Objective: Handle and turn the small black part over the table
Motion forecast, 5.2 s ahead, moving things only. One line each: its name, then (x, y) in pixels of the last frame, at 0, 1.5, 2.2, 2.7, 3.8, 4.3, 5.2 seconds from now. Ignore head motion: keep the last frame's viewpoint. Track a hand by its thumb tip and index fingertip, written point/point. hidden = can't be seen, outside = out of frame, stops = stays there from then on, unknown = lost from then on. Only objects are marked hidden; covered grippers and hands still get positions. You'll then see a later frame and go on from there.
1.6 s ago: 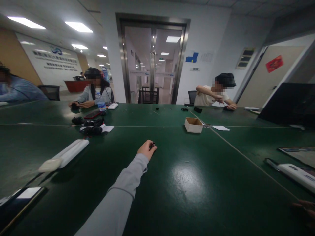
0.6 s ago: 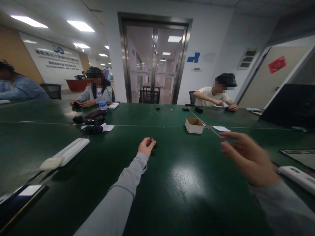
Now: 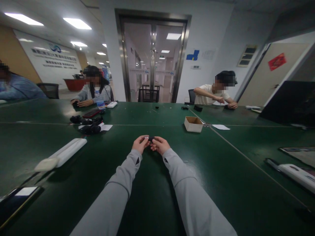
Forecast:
left hand: (150, 137)/(148, 136) (148, 137)/(146, 143) (147, 135)/(146, 143) (149, 139)/(147, 138) stops

